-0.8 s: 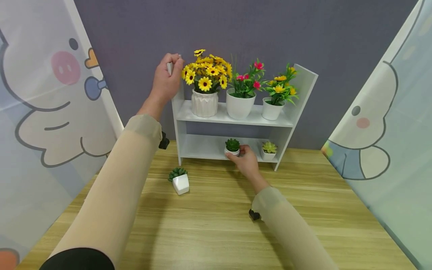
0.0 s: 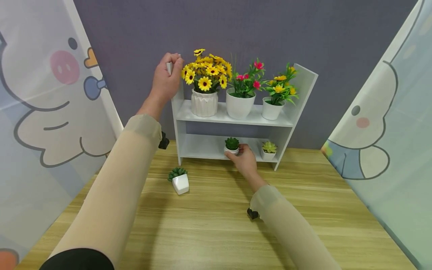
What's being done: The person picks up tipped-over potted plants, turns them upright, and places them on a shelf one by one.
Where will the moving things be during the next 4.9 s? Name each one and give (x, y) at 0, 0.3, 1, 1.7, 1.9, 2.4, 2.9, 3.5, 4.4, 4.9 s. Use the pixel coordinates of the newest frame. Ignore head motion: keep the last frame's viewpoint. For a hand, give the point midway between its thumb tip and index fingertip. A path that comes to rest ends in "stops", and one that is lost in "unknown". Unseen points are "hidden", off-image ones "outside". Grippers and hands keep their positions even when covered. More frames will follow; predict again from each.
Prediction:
right hand: (232, 150) (233, 150) (239, 162) (217, 189) (210, 190) (188, 193) (179, 191) (185, 187) (183, 186) (189, 187)

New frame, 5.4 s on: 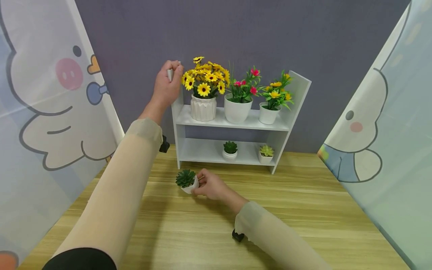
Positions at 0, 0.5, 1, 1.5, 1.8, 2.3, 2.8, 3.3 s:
dark green succulent in angular white pot: (187, 181) (191, 181) (191, 182) (190, 181) (190, 179) (194, 165) (197, 154) (201, 149)
right hand: (192, 190) (194, 191) (192, 190) (191, 189) (191, 185) (196, 168) (199, 157) (203, 152)

